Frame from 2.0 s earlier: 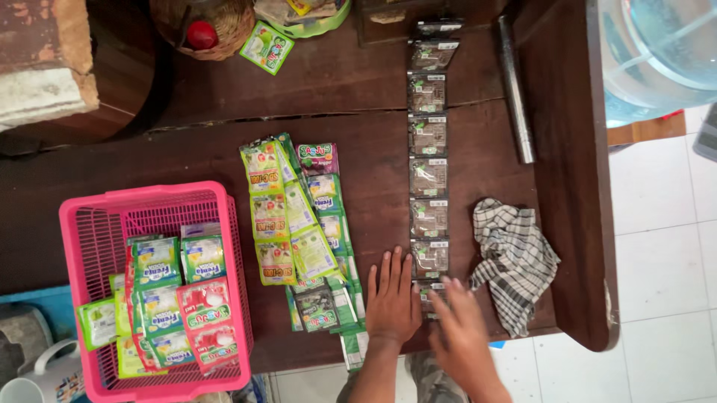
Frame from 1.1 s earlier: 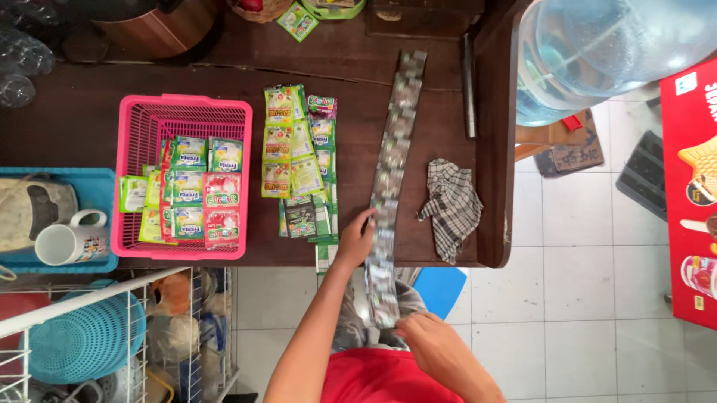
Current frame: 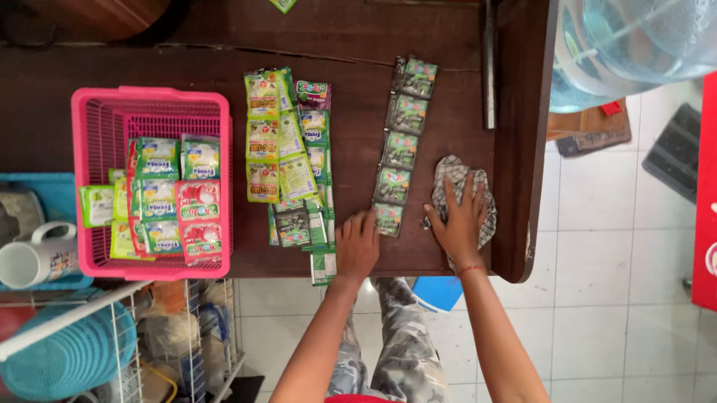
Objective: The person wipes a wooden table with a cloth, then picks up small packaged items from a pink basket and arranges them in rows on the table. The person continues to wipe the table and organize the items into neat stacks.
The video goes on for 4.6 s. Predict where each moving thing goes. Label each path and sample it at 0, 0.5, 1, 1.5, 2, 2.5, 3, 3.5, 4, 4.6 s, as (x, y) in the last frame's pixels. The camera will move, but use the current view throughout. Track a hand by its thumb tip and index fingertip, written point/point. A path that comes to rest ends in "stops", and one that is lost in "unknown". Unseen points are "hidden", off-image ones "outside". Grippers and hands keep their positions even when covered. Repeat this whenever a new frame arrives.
checkered cloth: (464, 204) (392, 216) (411, 97) (383, 219) (398, 110) (377, 206) (405, 110) (406, 168) (401, 185) (416, 94)
left hand: (376, 230)/(371, 209) (375, 253)/(370, 225) (370, 243)/(374, 211) (384, 248)/(374, 217) (372, 240)/(375, 209) (381, 256)/(372, 230) (371, 243)/(374, 212) stops
right hand: (430, 210)/(446, 181) (368, 218)/(370, 193) (396, 94)/(394, 64) (364, 226)/(365, 203) (383, 111)/(379, 85) (366, 213)/(369, 188) (391, 110)/(393, 87) (416, 185)/(423, 152) (393, 195)/(390, 166) (429, 93)/(431, 75)

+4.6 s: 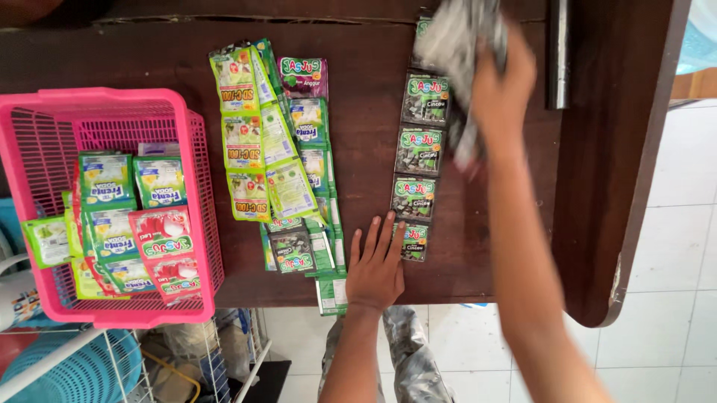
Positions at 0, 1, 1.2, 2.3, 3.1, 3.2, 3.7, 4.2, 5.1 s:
black sachet strip: (420, 149) (420, 149) (420, 149) (420, 149) (418, 178) (420, 176) (420, 152) stops
checkered cloth: (462, 58) (449, 62) (428, 90) (523, 130) (523, 130) (523, 130) (523, 130) (471, 214) (444, 40)
left hand: (397, 260)/(400, 224) (396, 262)/(400, 221) (396, 261)/(400, 222) (395, 260)/(399, 222) (409, 252)/(385, 231) (412, 254)/(391, 235) (431, 277)/(412, 254) (428, 255)/(400, 217) (420, 257)/(401, 222)
right hand: (481, 55)/(486, 26) (453, 10)/outside (442, 119)/(438, 81) (375, 131)/(417, 91) (414, 97)/(453, 69) (415, 96)/(444, 73) (478, 121)/(486, 96) (477, 223)/(484, 199) (446, 13)/outside

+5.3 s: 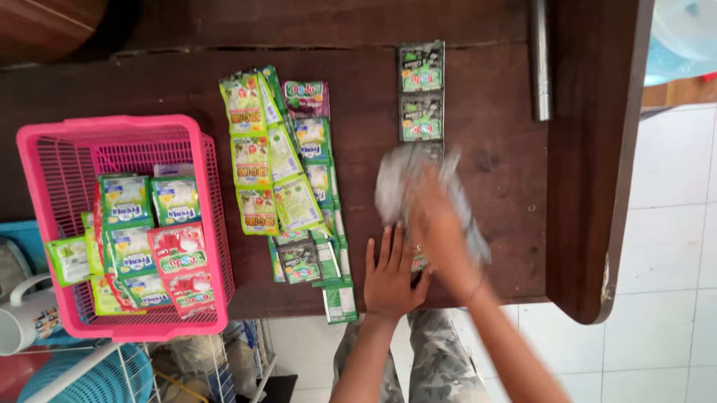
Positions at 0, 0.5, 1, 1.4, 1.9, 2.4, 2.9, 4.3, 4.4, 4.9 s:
checkered cloth: (428, 199) (432, 92) (435, 207) (432, 141) (427, 190) (451, 76) (484, 123) (447, 220) (445, 184) (513, 73)
left hand: (429, 266)/(409, 234) (427, 263)/(405, 229) (421, 263)/(405, 230) (431, 255)/(405, 218) (430, 260)/(405, 221) (426, 261)/(402, 223) (427, 261)/(402, 223) (432, 284)/(412, 243) (430, 260)/(402, 222) (431, 260)/(404, 225)
right hand: (414, 199)/(406, 173) (407, 97)/(400, 63) (418, 211)/(410, 177) (409, 138)/(413, 101) (405, 192)/(404, 160) (418, 51)/(422, 27) (465, 119)/(468, 83) (418, 238)/(412, 206) (420, 204)/(409, 171) (503, 127)/(527, 88)

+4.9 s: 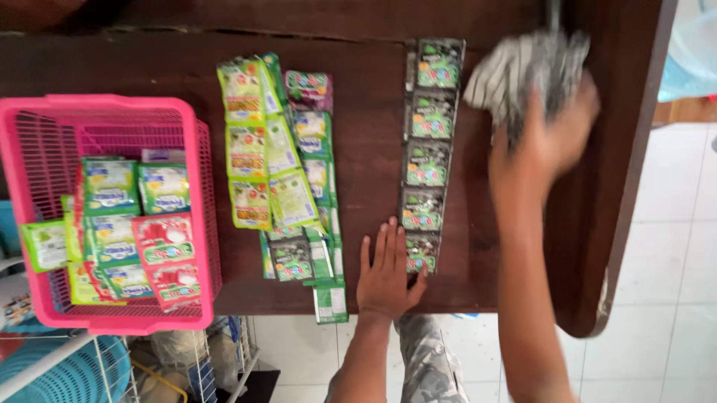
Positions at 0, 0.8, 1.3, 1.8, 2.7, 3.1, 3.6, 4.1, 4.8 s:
black sachet strip: (427, 162) (420, 165) (420, 296) outside (116, 225) (68, 230) (76, 247) stops
checkered cloth: (527, 78) (505, 113) stops
yellow-green sachet strip: (260, 150) (260, 150) (260, 150) (260, 150) (260, 150) (285, 119) (323, 129) (375, 286) (460, 255)
left hand: (423, 266)/(397, 228) (420, 268)/(396, 229) (351, 347)/(321, 259) outside (61, 214)/(39, 196) (38, 249)/outside (61, 389)/(43, 352) (326, 300)/(343, 291) (367, 116)/(330, 62)
right hand: (506, 133)/(534, 94) (426, 167)/(431, 162) (434, 338)/(436, 313) outside (160, 281)/(159, 254) (253, 188)/(291, 165) (289, 180)/(306, 176) (382, 326)/(383, 317) outside

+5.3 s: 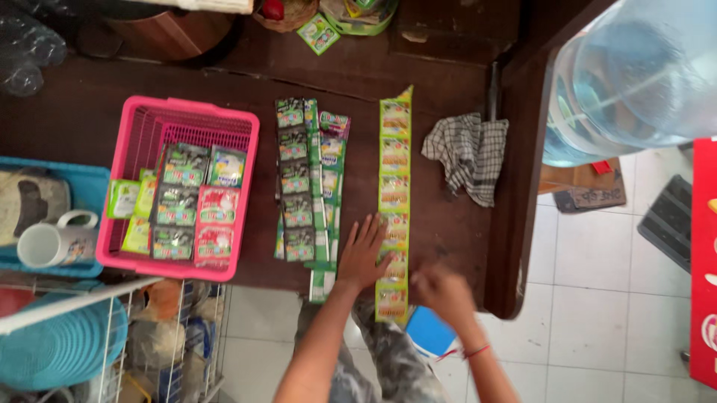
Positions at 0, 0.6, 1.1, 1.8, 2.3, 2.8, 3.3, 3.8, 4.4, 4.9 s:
checkered cloth: (467, 153) (454, 194) (390, 219) (395, 101) (380, 208) (391, 130) (388, 233) (394, 128) (388, 227) (394, 134)
left hand: (392, 253)/(384, 221) (389, 256)/(383, 223) (386, 265)/(381, 231) (388, 253)/(380, 220) (381, 276)/(373, 230) (388, 250)/(379, 218) (385, 263)/(377, 234) (387, 253)/(380, 221) (380, 258)/(376, 232) (375, 248)/(375, 220)
right hand: (418, 280)/(422, 269) (445, 205)/(446, 194) (380, 238)/(392, 210) (390, 103)/(397, 86) (374, 223)/(386, 200) (385, 137)/(398, 118) (387, 246)/(379, 221) (391, 137)/(388, 116) (378, 238)/(386, 215) (388, 145)/(387, 122)

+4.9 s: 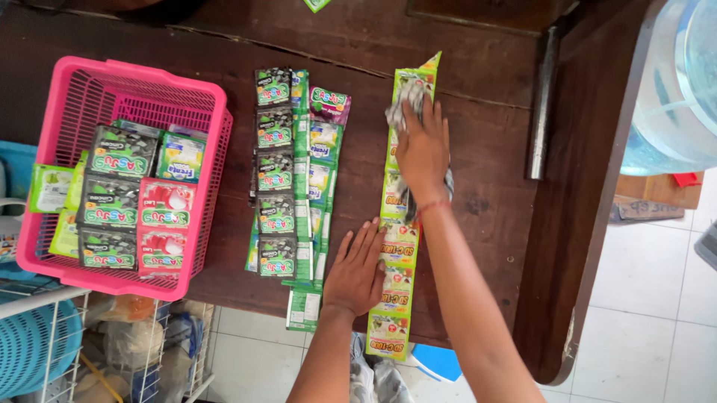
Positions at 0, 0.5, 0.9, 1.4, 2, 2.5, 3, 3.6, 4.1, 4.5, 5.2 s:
checkered cloth: (412, 118) (441, 250) (384, 227) (404, 106) (398, 291) (385, 304) (451, 297) (483, 252) stops
yellow-green sachet strip: (398, 222) (398, 222) (398, 222) (398, 222) (398, 222) (398, 222) (398, 222) (400, 220) (419, 248) (454, 226) (431, 204)
left hand: (379, 266)/(380, 230) (380, 266)/(381, 231) (383, 272)/(380, 238) (381, 267)/(380, 231) (377, 271)/(381, 232) (378, 273)/(380, 235) (381, 269)/(382, 233) (382, 267)/(381, 231) (391, 269)/(376, 227) (381, 267)/(375, 228) (394, 268)/(389, 238)
right hand: (403, 132)/(405, 102) (434, 257)/(442, 228) (392, 251)/(380, 209) (398, 122)/(399, 87) (399, 313)/(400, 271) (391, 321)/(391, 281) (466, 307)/(479, 270) (411, 225)/(428, 219) (438, 266)/(451, 267) (507, 211)/(554, 180) (462, 272)/(475, 258)

